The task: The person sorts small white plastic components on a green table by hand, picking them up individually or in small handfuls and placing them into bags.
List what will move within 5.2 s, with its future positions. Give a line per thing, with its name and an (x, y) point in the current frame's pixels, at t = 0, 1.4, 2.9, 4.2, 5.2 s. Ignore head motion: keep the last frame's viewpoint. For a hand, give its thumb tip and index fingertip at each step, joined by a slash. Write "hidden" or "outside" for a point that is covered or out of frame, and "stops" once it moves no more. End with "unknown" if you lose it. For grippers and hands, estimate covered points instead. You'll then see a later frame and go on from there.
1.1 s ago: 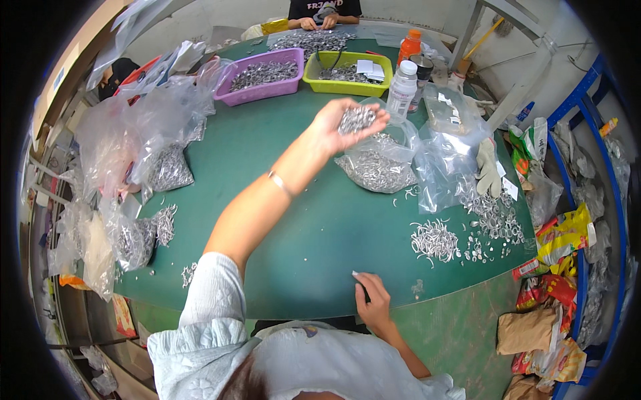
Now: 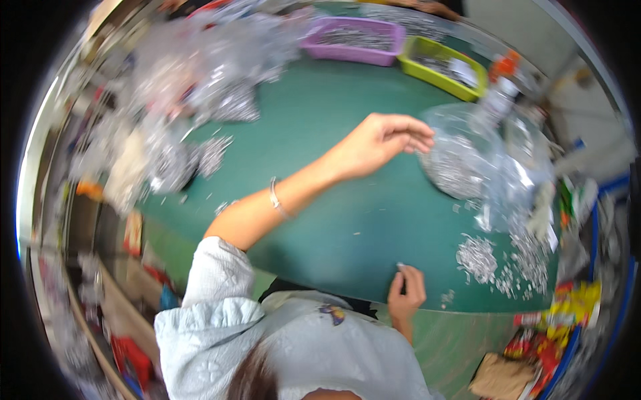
bunch of C-shaped silvery-white components: (224, 207) (220, 223) (237, 256) hidden (190, 91)
left hand: (405, 143)/(427, 137) (268, 274)/(287, 279) (271, 250)/(297, 268) (278, 260)/(287, 266) (190, 84)/(198, 77)
right hand: (399, 274)/(401, 266) (252, 218)/(250, 204) (252, 249)/(249, 235) (265, 299)/(250, 281) (341, 251)/(355, 228)

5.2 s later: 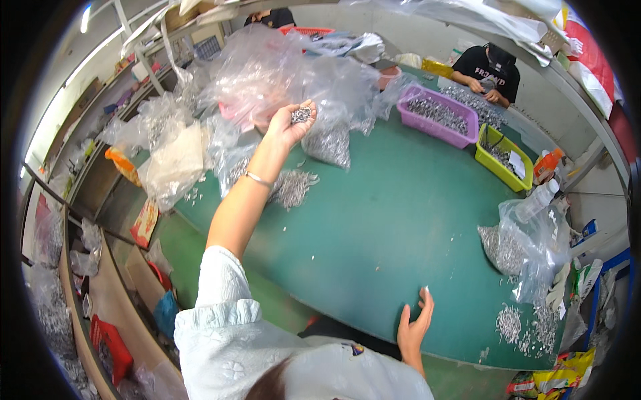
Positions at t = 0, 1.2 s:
left hand: (299, 107)/(307, 103) (343, 114)/(338, 107)
right hand: (407, 308)/(426, 289) (527, 290)/(537, 285)

